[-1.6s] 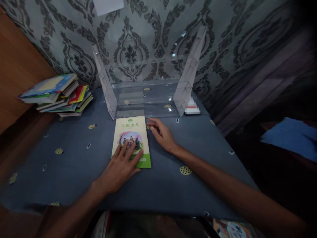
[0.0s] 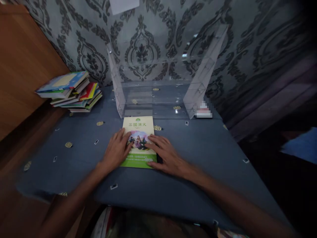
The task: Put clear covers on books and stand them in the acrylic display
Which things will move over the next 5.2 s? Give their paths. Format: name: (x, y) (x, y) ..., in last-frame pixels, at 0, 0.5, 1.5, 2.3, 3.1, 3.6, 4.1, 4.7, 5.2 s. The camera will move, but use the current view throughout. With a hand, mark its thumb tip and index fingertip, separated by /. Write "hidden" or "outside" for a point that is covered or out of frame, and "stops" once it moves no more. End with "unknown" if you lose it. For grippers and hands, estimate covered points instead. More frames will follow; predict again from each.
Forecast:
cream and green book: (138, 140) (138, 140) (141, 149) (140, 146) (139, 144) (139, 144) (139, 145) (141, 146) (145, 140)
left hand: (131, 142)/(131, 133) (125, 129)/(125, 126) (129, 129)/(129, 129) (141, 137)/(141, 131) (153, 149)/(151, 147) (152, 146)/(150, 147) (152, 146)/(150, 147) (135, 138)/(134, 135) (136, 137)/(135, 134)
right hand: (147, 162)/(143, 146) (142, 153)/(143, 136) (155, 140)/(151, 131) (154, 139)/(151, 132) (166, 130)/(165, 124) (166, 130)/(164, 125) (165, 131)/(164, 126) (159, 137)/(162, 126) (160, 126)/(161, 123)

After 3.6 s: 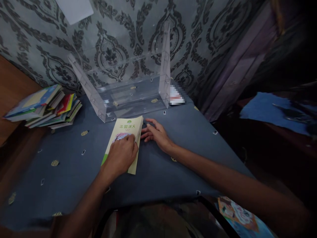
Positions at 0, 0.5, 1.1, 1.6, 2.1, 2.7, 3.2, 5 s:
cream and green book: (124, 143) (124, 144) (126, 144) (130, 138) (130, 138) (130, 139) (130, 138) (126, 139)
left hand: (135, 142)/(135, 143) (135, 142)/(134, 143) (120, 139)/(119, 136) (120, 137)/(120, 135) (120, 129)/(119, 129) (118, 125)/(121, 122) (118, 126)/(121, 122) (116, 123)/(116, 126)
right hand: (145, 124)/(144, 120) (145, 125)/(144, 120) (140, 131)/(142, 121) (141, 122)/(141, 118) (139, 124)/(134, 123) (137, 124)/(133, 120) (135, 133)/(134, 122) (138, 151)/(134, 128)

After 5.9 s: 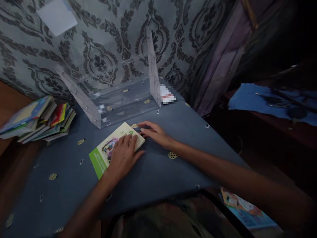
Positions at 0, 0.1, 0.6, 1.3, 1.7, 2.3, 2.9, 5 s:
cream and green book: (116, 149) (117, 148) (117, 148) (116, 148) (119, 151) (130, 146) (130, 145) (121, 112)
left hand: (139, 146)/(137, 136) (139, 148)/(137, 138) (136, 144)/(137, 138) (136, 145)/(138, 139) (114, 143)/(114, 137) (141, 173)/(137, 153) (140, 172)/(141, 158) unknown
right hand: (140, 130)/(136, 126) (139, 129)/(136, 126) (140, 128)/(136, 127) (137, 132)/(135, 128) (140, 136)/(136, 128) (139, 118)/(138, 114) (140, 121)/(136, 119) (140, 95)/(133, 100)

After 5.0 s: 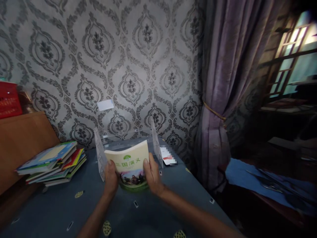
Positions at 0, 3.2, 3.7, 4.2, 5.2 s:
cream and green book: (130, 169) (138, 112) stops
right hand: (144, 158)/(139, 160) (137, 183)/(137, 187) (127, 214)/(127, 220) (127, 212)/(128, 219) (127, 211)/(127, 220)

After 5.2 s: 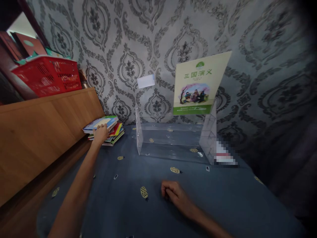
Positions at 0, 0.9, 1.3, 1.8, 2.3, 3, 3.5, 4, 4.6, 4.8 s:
light blue book: (101, 123) (103, 135) (109, 156) (113, 170) (119, 174) (142, 197) (162, 200) (168, 199) stops
left hand: (109, 128)/(107, 126) (108, 149)/(109, 141) (114, 178)/(115, 166) (106, 162)/(103, 158) (109, 163)/(108, 158) (134, 173)/(135, 165) (155, 175)/(157, 166) (154, 166)/(158, 163) (153, 178)/(158, 169) (153, 177)/(155, 168)
right hand: (165, 190)/(165, 198) (165, 192)/(164, 198) (165, 192)/(164, 199) (165, 193)/(163, 199) (166, 191)/(163, 197) (167, 181)/(161, 181) (173, 176)/(166, 175) (173, 176)/(167, 173) (169, 176)/(163, 171) (163, 176)/(156, 168)

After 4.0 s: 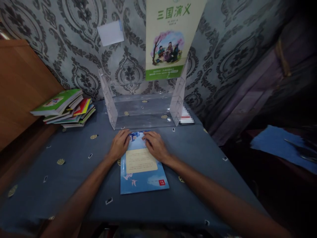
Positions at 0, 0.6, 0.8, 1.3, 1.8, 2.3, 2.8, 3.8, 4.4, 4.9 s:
light blue book: (142, 161) (142, 161) (143, 161) (142, 162) (142, 162) (142, 161) (142, 161) (140, 151) stops
left hand: (130, 136)/(133, 134) (129, 147)/(134, 138) (129, 146)/(131, 138) (129, 146)/(131, 138) (128, 145)/(131, 139) (129, 145)/(131, 139) (129, 145)/(131, 139) (148, 180)/(159, 164) (150, 147)/(153, 141) (150, 145)/(155, 139)
right hand: (147, 141)/(141, 140) (143, 143)/(138, 139) (138, 144)/(131, 138) (133, 145)/(124, 136) (140, 143)/(134, 135) (150, 137)/(145, 132) (152, 136)/(146, 130) (152, 137)/(146, 130) (154, 132)/(149, 124) (153, 133)/(149, 124)

